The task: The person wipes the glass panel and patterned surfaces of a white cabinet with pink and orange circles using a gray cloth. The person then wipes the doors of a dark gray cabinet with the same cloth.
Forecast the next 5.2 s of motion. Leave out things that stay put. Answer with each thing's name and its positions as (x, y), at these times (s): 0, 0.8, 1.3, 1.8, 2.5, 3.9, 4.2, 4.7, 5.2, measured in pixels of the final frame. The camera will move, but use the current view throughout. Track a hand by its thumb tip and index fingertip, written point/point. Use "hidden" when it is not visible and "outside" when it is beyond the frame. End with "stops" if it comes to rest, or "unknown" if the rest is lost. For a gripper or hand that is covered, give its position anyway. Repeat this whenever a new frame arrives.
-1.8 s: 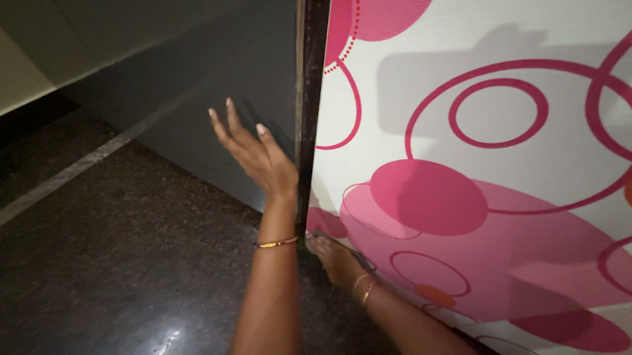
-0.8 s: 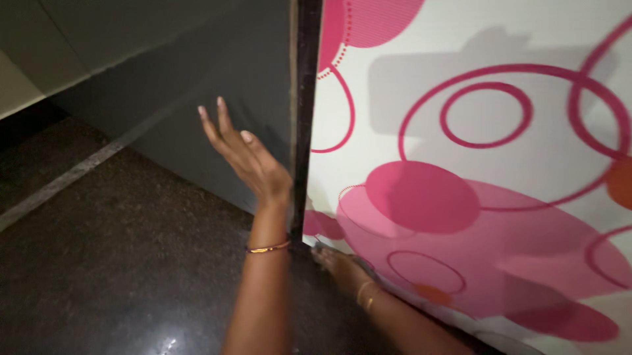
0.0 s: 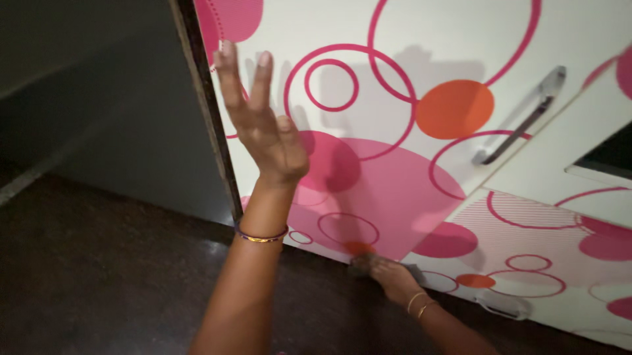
gray cloth: (367, 265) (454, 206) (496, 180) (554, 216) (554, 224) (453, 243) (482, 253) (433, 273) (405, 281)
left hand: (284, 111)/(267, 57) (444, 207)/(465, 163) (447, 234)/(465, 193) (439, 230)/(458, 195) (432, 229)/(460, 203) (438, 245)/(458, 223) (417, 244)/(441, 217) (411, 241)/(440, 219) (407, 243)/(439, 219)
right hand: (387, 277)/(364, 262) (421, 221)/(433, 195) (459, 195)/(483, 170) (530, 216)/(576, 212) (545, 222)/(593, 224) (413, 234)/(442, 218) (476, 250)/(497, 252) (451, 274)/(448, 269) (425, 279)/(408, 258)

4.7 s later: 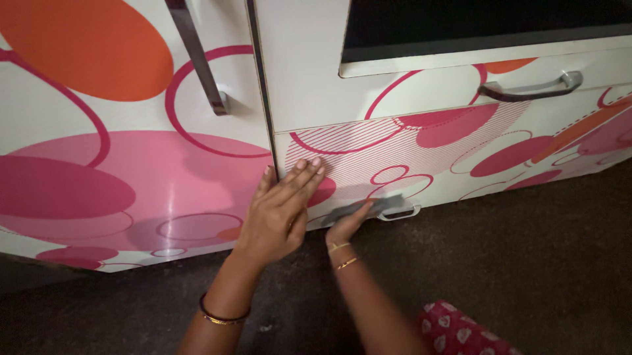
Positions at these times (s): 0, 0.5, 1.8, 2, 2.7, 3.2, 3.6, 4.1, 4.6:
gray cloth: (357, 209) (334, 226) (418, 138) (444, 121) (570, 108) (541, 144) (512, 161) (464, 150) (404, 168)
left hand: (300, 202)/(322, 168) (296, 207)/(320, 168) (298, 208)/(311, 166) (305, 204)/(314, 164) (285, 211)/(318, 168) (294, 190)/(315, 169) (293, 193)/(311, 170) (296, 191)/(313, 164) (300, 195)/(311, 162)
right hand: (372, 205)/(372, 199) (351, 217)/(332, 200) (410, 151)/(445, 132) (436, 136)/(474, 115) (588, 102)/(584, 100) (566, 138)/(551, 122) (533, 154)/(523, 138) (454, 155)/(491, 147) (389, 173)/(426, 162)

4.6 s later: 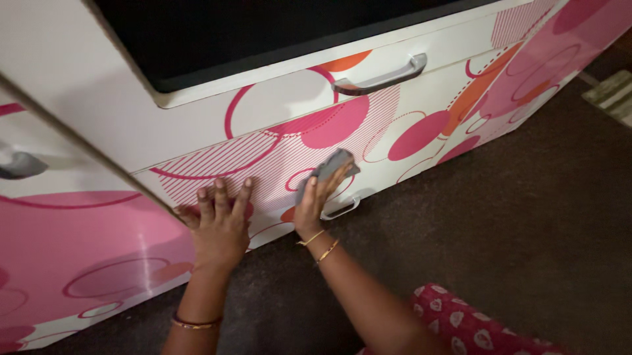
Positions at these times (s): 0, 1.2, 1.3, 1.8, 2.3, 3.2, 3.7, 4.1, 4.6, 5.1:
gray cloth: (329, 170) (375, 176) (368, 181) (327, 211) (328, 212) (354, 197) (368, 198) (386, 192) (403, 185) (442, 124)
left hand: (248, 213)/(249, 181) (250, 223)/(244, 190) (250, 222)/(247, 190) (252, 224)/(249, 192) (250, 224)/(247, 192) (250, 228)/(244, 195) (246, 232)/(235, 200) (242, 239)/(227, 204) (241, 240)/(228, 206) (248, 217)/(239, 181)
right hand: (314, 177)/(348, 160) (390, 167)/(392, 169) (380, 175)/(384, 179) (339, 204)/(334, 204) (350, 199)/(335, 187) (378, 184)/(366, 173) (388, 183)/(379, 172) (409, 176)/(397, 166) (424, 171)/(411, 170) (464, 109)/(466, 109)

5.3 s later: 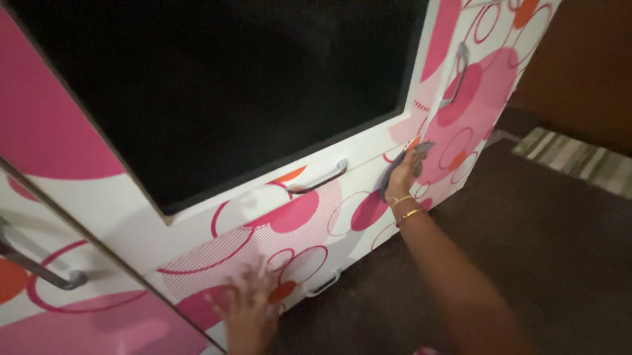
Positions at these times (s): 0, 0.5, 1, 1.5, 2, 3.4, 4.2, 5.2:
gray cloth: (403, 163) (392, 125) (383, 1) outside outside outside outside outside
left hand: (279, 302)/(267, 270) (311, 275)/(330, 235) (351, 24)/outside outside (378, 7)/outside (401, 115)/(402, 39) (400, 106)/(391, 23) (399, 117)/(397, 38)
right hand: (411, 152)/(418, 152) (397, 114)/(418, 100) (338, 26)/outside outside outside outside (358, 35)/outside outside

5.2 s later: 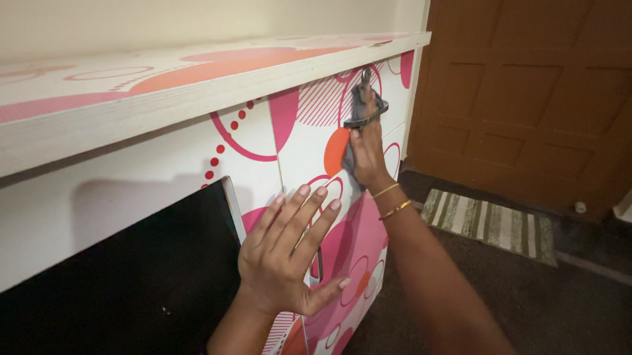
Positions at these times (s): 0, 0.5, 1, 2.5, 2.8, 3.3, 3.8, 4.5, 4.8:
gray cloth: (361, 116) (372, 139) (396, 119) (396, 119) (395, 132) (388, 165) (366, 194) (334, 204) (333, 212)
left hand: (350, 270)/(333, 200) (349, 274)/(331, 203) (353, 277)/(335, 205) (359, 278)/(343, 205) (353, 276)/(342, 212) (347, 278)/(345, 223) (322, 288)/(289, 231) (321, 288)/(295, 229) (322, 289)/(298, 223)
right hand: (355, 129)/(367, 91) (369, 145)/(379, 123) (413, 106)/(408, 93) (413, 75)/(420, 75) (410, 99)/(417, 97) (397, 146)/(405, 139) (364, 186)/(377, 156) (316, 234)/(311, 213) (319, 243)/(319, 216)

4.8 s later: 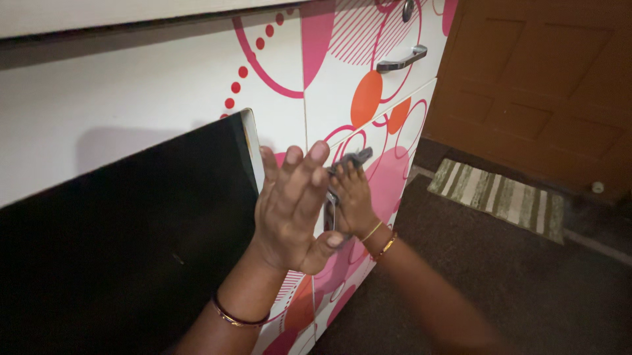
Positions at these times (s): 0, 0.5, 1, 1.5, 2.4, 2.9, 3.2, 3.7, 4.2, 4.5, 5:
gray cloth: (346, 170) (338, 225) (287, 306) (278, 306) (279, 314) (275, 311) (274, 316) (299, 301) (344, 219) (365, 194) (396, 172)
left hand: (339, 232)/(320, 165) (337, 226)/(327, 159) (337, 230)/(326, 160) (338, 236)/(326, 163) (327, 225)/(340, 158) (329, 228)/(341, 154) (329, 226)/(339, 155) (339, 230)/(346, 159) (343, 218)/(349, 157) (350, 213)/(347, 185) (353, 220)/(345, 190)
right hand: (329, 199)/(331, 173) (321, 243)/(320, 232) (293, 283)/(301, 236) (283, 245)/(304, 198) (293, 273)/(309, 241) (286, 238)/(302, 203) (286, 243)/(316, 214) (306, 283)/(318, 250) (340, 214)/(352, 191) (369, 182)/(380, 163) (400, 158)/(409, 145)

